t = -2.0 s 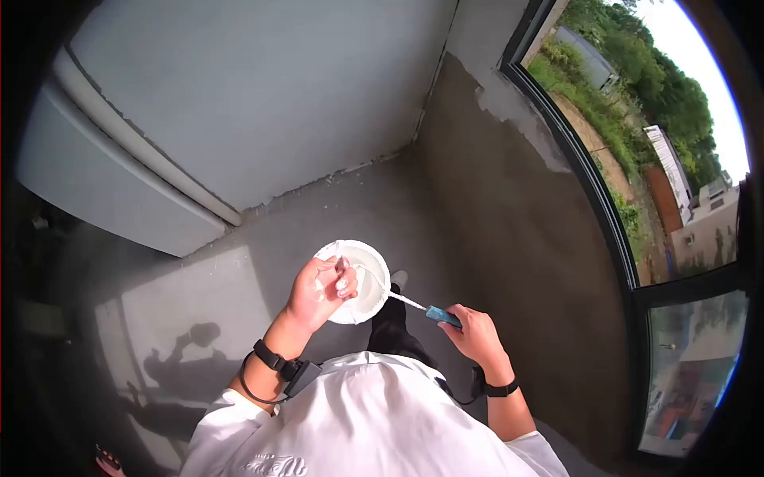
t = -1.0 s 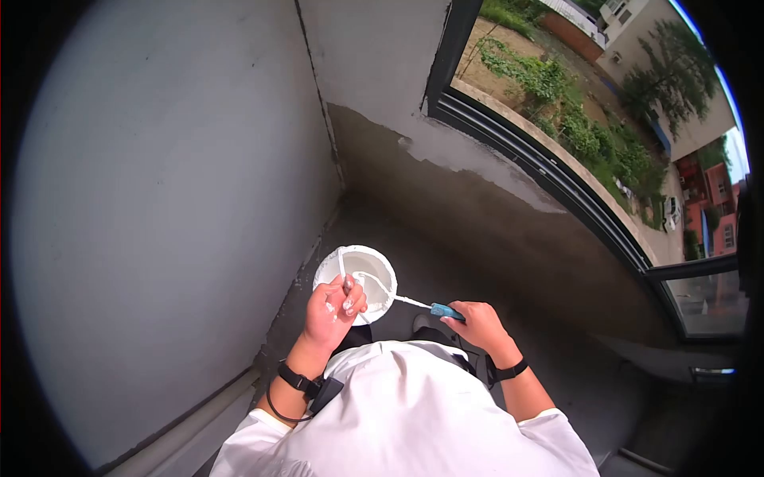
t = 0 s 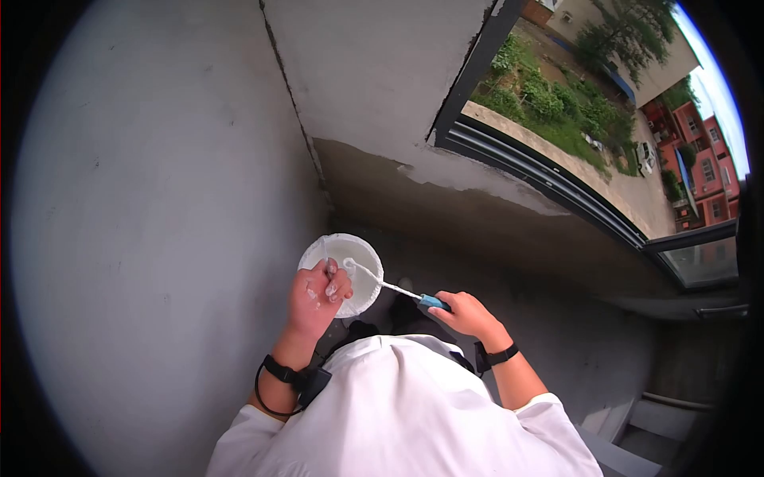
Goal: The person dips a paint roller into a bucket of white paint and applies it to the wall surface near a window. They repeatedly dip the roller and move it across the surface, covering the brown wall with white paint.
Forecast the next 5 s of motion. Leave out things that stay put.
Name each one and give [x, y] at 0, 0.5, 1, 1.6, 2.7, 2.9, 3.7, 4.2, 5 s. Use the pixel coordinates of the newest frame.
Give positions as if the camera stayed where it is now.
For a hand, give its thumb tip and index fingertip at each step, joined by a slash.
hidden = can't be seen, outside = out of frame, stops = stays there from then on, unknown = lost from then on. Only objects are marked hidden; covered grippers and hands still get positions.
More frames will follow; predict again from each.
white paint bucket: [341, 274] [375, 244] [391, 239] [367, 278] [298, 417] [295, 423] [322, 395] [352, 388] [426, 382]
paint roller with blue handle: [396, 289] [411, 255] [420, 251] [407, 264] [358, 361] [354, 371] [373, 359] [399, 355] [450, 345]
left hand: [319, 273]/[331, 274] [330, 247]/[347, 250] [343, 252]/[360, 251] [333, 299]/[351, 289] [292, 425]/[300, 420] [289, 432]/[297, 427] [297, 407]/[307, 404] [321, 399]/[332, 395] [395, 384]/[404, 385]
right hand: [434, 309]/[442, 306] [453, 266]/[457, 264] [461, 256]/[464, 258] [451, 262]/[454, 260] [390, 357]/[402, 347] [382, 369]/[396, 359] [410, 364]/[422, 353] [436, 366]/[447, 360] [487, 355]/[495, 351]

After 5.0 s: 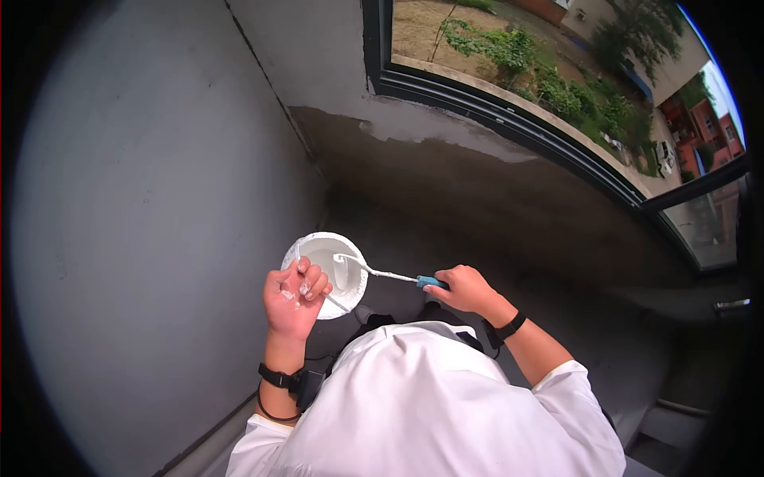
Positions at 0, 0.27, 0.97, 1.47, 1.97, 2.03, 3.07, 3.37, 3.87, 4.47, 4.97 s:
white paint bucket: [325, 275] [377, 251] [459, 221] [474, 223] [455, 230] [450, 232] [285, 334] [298, 344] [303, 300] [313, 292] [310, 302]
paint roller with blue handle: [388, 274] [437, 255] [485, 243] [484, 243] [483, 237] [480, 235] [326, 148] [306, 139] [311, 137] [300, 132] [302, 143]
left hand: [289, 267]/[301, 274] [324, 241]/[337, 248] [424, 203]/[430, 214] [439, 212]/[446, 221] [419, 220]/[426, 230] [410, 223]/[418, 233] [275, 342]/[282, 346] [284, 352]/[290, 355] [289, 315]/[294, 319] [299, 305]/[304, 309] [298, 316]/[303, 319]
right hand: [429, 289]/[444, 290] [473, 276]/[480, 277] [515, 260]/[517, 265] [514, 258]/[517, 262] [513, 252]/[514, 256] [511, 250]/[512, 253] [354, 169]/[359, 180] [325, 166]/[325, 178] [311, 170]/[307, 173] [293, 161]/[290, 163] [294, 168]/[290, 175]

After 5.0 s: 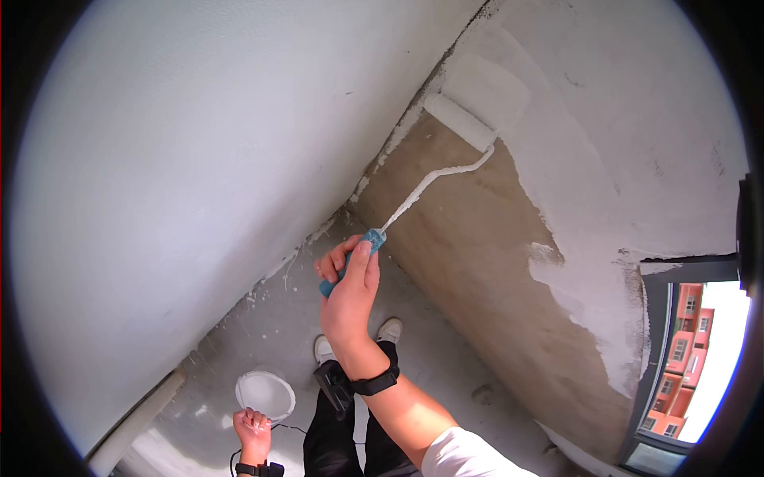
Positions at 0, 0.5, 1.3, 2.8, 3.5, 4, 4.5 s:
white paint bucket: [265, 396] [266, 390] [266, 404] [261, 409] [252, 415] [252, 409] [254, 403]
paint roller with blue handle: [417, 193] [410, 210] [416, 194] [379, 186] [386, 207] [470, 227] [436, 248]
left hand: [243, 409]/[249, 418] [244, 404]/[250, 414] [248, 416]/[254, 425] [243, 422]/[250, 430] [236, 426]/[243, 435] [237, 418]/[243, 427] [237, 413]/[243, 423]
right hand: [364, 241]/[346, 249] [363, 256]/[348, 269] [371, 228]/[345, 257] [347, 203]/[316, 233] [353, 228]/[331, 256] [424, 263]/[392, 295] [399, 274]/[377, 298]

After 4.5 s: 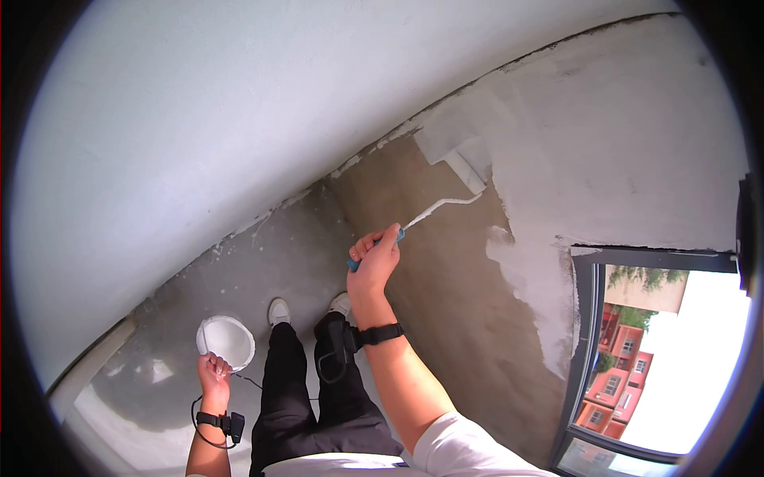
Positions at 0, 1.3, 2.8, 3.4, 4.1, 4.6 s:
white paint bucket: [226, 343] [223, 340] [236, 361] [239, 355] [254, 348] [248, 351]
paint roller with blue handle: [430, 209] [420, 215] [467, 190] [464, 246] [463, 280] [472, 247]
left hand: [208, 352]/[212, 364] [207, 349]/[211, 359] [219, 369]/[223, 379] [222, 361]/[226, 371] [236, 354]/[239, 364] [231, 357]/[234, 368]
right hand: [399, 224]/[378, 239] [390, 229]/[374, 247] [437, 216]/[423, 240] [441, 279]/[434, 296] [443, 304]/[432, 317] [454, 281]/[446, 295]

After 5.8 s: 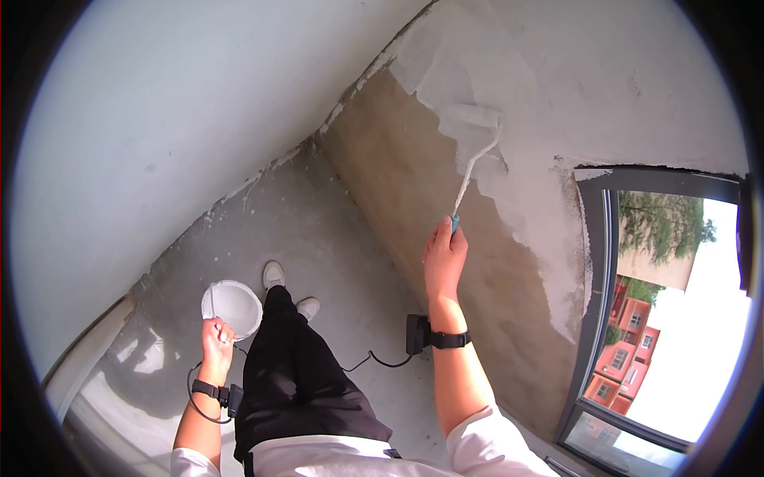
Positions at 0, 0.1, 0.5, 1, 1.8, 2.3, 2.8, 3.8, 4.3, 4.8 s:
white paint bucket: [232, 310] [231, 311] [230, 312] [233, 309] [221, 319] [195, 302] [191, 270] [192, 264] [192, 266] [186, 265]
paint roller with blue handle: [467, 176] [468, 175] [471, 240] [471, 243] [463, 218] [439, 116] [420, 76] [393, 75] [361, 100] [364, 103]
left hand: [214, 317]/[218, 328] [214, 319]/[216, 330] [214, 319]/[216, 330] [218, 315]/[219, 327] [202, 326]/[206, 337] [180, 307]/[183, 313] [173, 278]/[175, 285] [174, 273]/[173, 278] stops
right hand: [447, 217]/[437, 236] [452, 214]/[441, 232] [448, 270]/[438, 284] [449, 273]/[438, 288] [446, 255]/[435, 270] [416, 164]/[399, 180] [378, 100]/[363, 108] [350, 98]/[332, 108] [325, 113]/[311, 122] [332, 124]/[316, 132]

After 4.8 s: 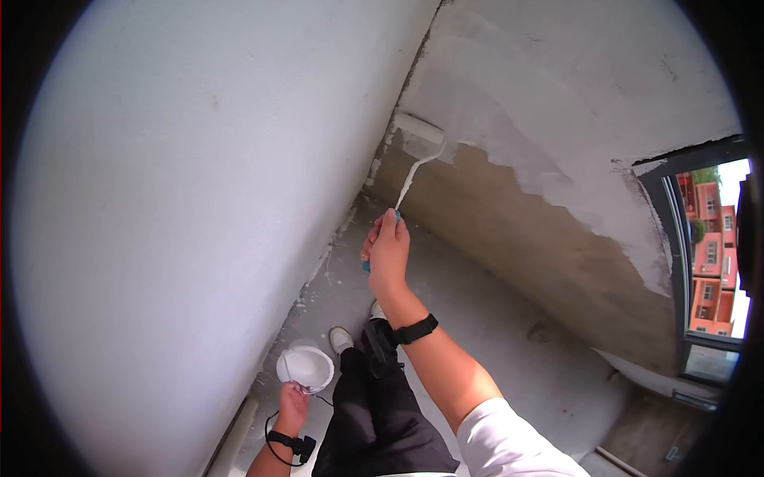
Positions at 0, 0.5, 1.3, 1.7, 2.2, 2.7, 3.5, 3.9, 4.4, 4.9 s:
white paint bucket: [306, 368] [310, 366] [310, 368] [314, 365] [324, 358] [327, 355] [321, 352] [319, 357] [323, 355] [324, 364]
paint roller with blue handle: [411, 176] [397, 175] [403, 171] [401, 169] [401, 169] [474, 216] [448, 211] [475, 210] [502, 224] [538, 236]
left hand: [293, 383]/[295, 388] [298, 382]/[299, 386] [299, 384]/[300, 387] [302, 380]/[303, 382] [308, 373]/[311, 378] [317, 368]/[318, 375] [310, 364]/[312, 371] [306, 367]/[309, 374] [311, 365]/[313, 372] [311, 373]/[313, 380]
right hand: [392, 211]/[380, 226] [378, 194]/[365, 207] [394, 183]/[384, 192] [393, 178]/[382, 187] [394, 177]/[383, 188] [467, 262]/[457, 280] [442, 217]/[432, 227] [469, 230]/[456, 246] [496, 257]/[483, 274] [521, 268]/[505, 286]

